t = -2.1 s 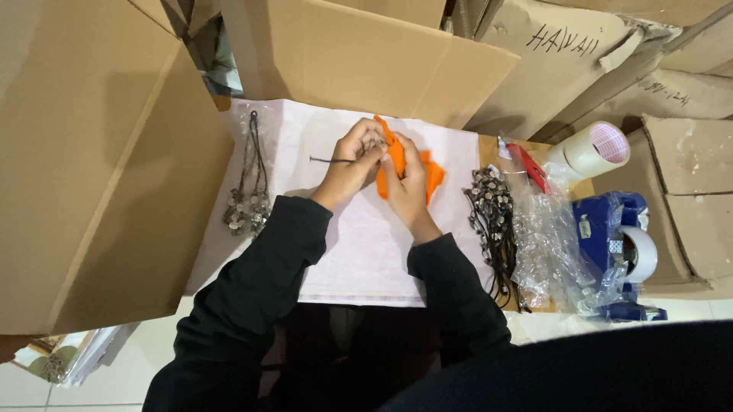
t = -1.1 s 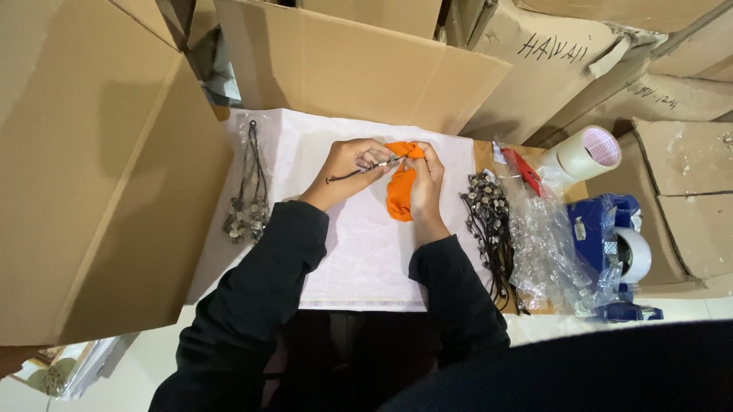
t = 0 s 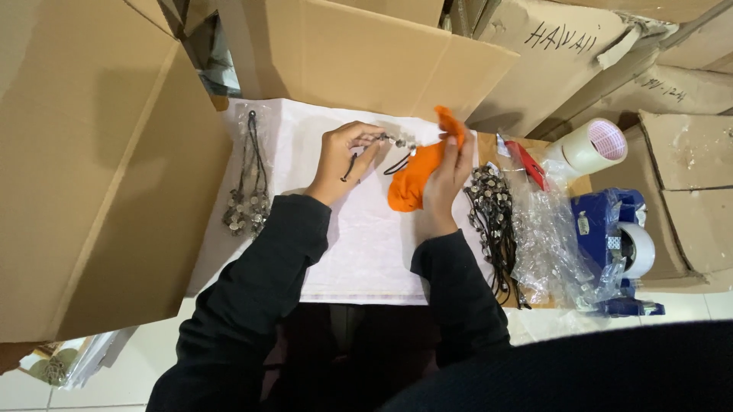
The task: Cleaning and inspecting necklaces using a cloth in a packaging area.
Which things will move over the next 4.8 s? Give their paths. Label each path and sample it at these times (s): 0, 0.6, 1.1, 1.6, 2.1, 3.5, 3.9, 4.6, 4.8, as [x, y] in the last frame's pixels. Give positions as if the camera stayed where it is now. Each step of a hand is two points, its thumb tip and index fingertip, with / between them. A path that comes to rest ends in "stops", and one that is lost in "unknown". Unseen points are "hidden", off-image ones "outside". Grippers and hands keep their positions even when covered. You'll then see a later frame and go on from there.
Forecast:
orange cloth: [417, 169] [402, 171] [406, 171] [396, 172] [396, 172] [393, 180] [399, 174] [394, 175] [392, 176]
beaded black cord necklace: [392, 142] [380, 157] [387, 146] [364, 156] [378, 161] [375, 151] [375, 156] [374, 156] [372, 150]
left hand: [382, 144]/[385, 131] [393, 159]/[391, 133] [386, 155]/[389, 138] [383, 155]/[384, 122] [391, 160]/[393, 131] [382, 149]/[382, 129] [384, 152]/[386, 128] [382, 154]/[386, 133] [380, 146]/[385, 136]
right hand: [451, 134]/[446, 118] [402, 145]/[394, 139] [421, 139]/[415, 135] [386, 149]/[377, 128] [406, 141]/[402, 128] [401, 145]/[391, 147] [411, 138]/[401, 129] [405, 146]/[402, 135] [403, 145]/[400, 135]

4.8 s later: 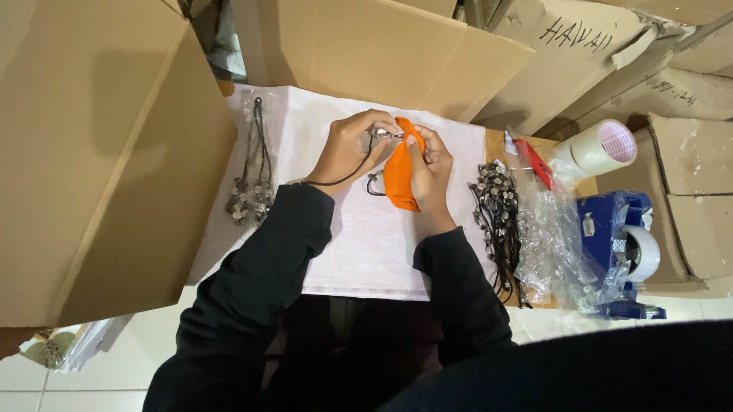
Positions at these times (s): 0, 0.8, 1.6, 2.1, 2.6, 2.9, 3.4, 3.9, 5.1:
orange cloth: [401, 169] [400, 173] [396, 171] [397, 169] [397, 172] [402, 169] [394, 170] [414, 169] [419, 173]
beaded black cord necklace: [383, 142] [380, 150] [378, 150] [377, 145] [378, 144] [386, 140] [380, 150] [378, 163] [337, 150]
left hand: [391, 138]/[397, 128] [397, 138]/[395, 121] [392, 138]/[387, 113] [388, 134]/[388, 103] [399, 137]/[401, 127] [386, 126]/[389, 117] [388, 136]/[400, 128] [389, 133]/[398, 128] [315, 89]/[314, 85]
right hand: [413, 138]/[411, 128] [408, 141]/[397, 136] [403, 141]/[398, 142] [398, 138]/[395, 123] [402, 140]/[401, 136] [416, 133]/[417, 132] [395, 140]/[395, 128] [443, 131]/[436, 126] [421, 136]/[417, 130]

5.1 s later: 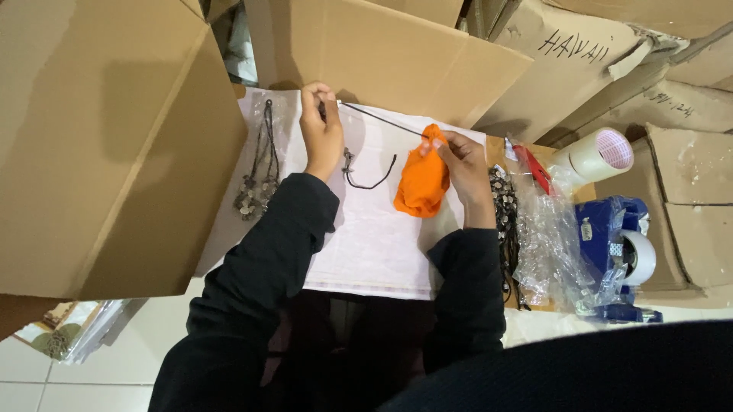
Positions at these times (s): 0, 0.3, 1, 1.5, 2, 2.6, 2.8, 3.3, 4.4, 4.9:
orange cloth: [424, 175] [419, 176] [409, 172] [404, 175] [432, 170] [409, 185] [410, 187] [418, 172] [410, 171] [417, 170]
beaded black cord necklace: [346, 151] [347, 153] [348, 120] [352, 122] stops
left hand: [327, 94]/[326, 90] [329, 98]/[332, 93] [405, 147]/[404, 143] [402, 144]/[405, 146] [388, 137]/[387, 119] [389, 174]/[382, 170] [388, 166]/[384, 164] [403, 143]/[403, 153] [408, 144]/[412, 146] [400, 135]/[403, 135]
right hand: [426, 140]/[422, 134] [436, 137]/[435, 136] [424, 139]/[426, 131] [409, 142]/[407, 130] [473, 128]/[475, 120] [399, 167]/[389, 156] [402, 155]/[398, 149] [440, 131]/[437, 125] [417, 142]/[421, 138] [438, 135]/[437, 131]

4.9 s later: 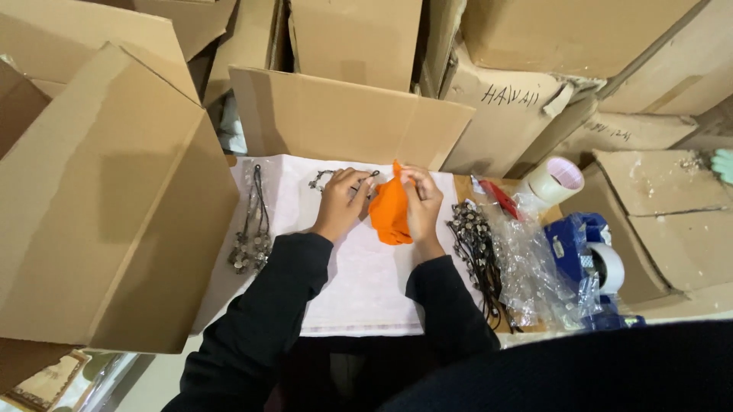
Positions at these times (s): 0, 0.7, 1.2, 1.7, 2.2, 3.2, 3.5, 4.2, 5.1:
left hand: [370, 179]/[373, 179] [378, 189]/[381, 189] [380, 192]/[381, 191] [374, 181]/[377, 180] stops
right hand: [404, 176]/[403, 173] [386, 187]/[386, 181] [393, 190]/[392, 185] [386, 184]/[384, 178] [387, 184]/[385, 180] [384, 183]/[383, 177] [384, 184]/[382, 179] [383, 183]/[382, 178] [384, 184]/[388, 179]

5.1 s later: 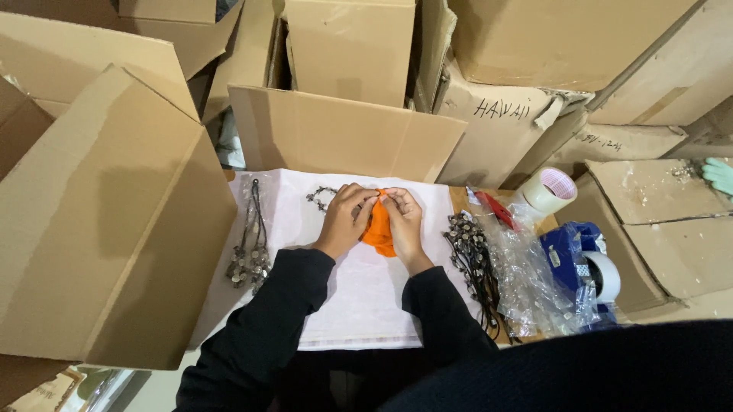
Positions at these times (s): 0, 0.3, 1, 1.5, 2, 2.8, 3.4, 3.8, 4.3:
right hand: [381, 197]/[385, 192] [380, 196]/[382, 195] [401, 188]/[404, 186] [385, 197]/[388, 188] [381, 196]/[380, 190] [398, 192]/[397, 186] [380, 199]/[381, 188] [386, 199]/[385, 191] [388, 201]/[384, 190]

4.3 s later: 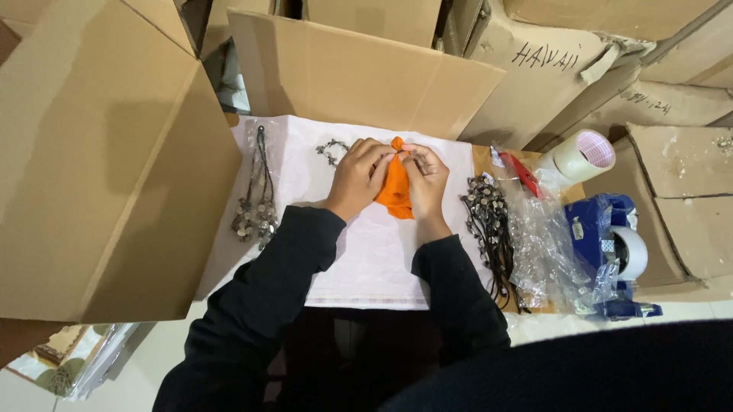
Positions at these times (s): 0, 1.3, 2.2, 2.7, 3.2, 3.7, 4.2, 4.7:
right hand: [405, 158]/[402, 146] [393, 153]/[397, 143] [399, 154]/[399, 154] [399, 150]/[397, 146] [401, 153]/[404, 148] [404, 148]/[412, 148] [419, 147]/[424, 139] [397, 155]/[403, 146]

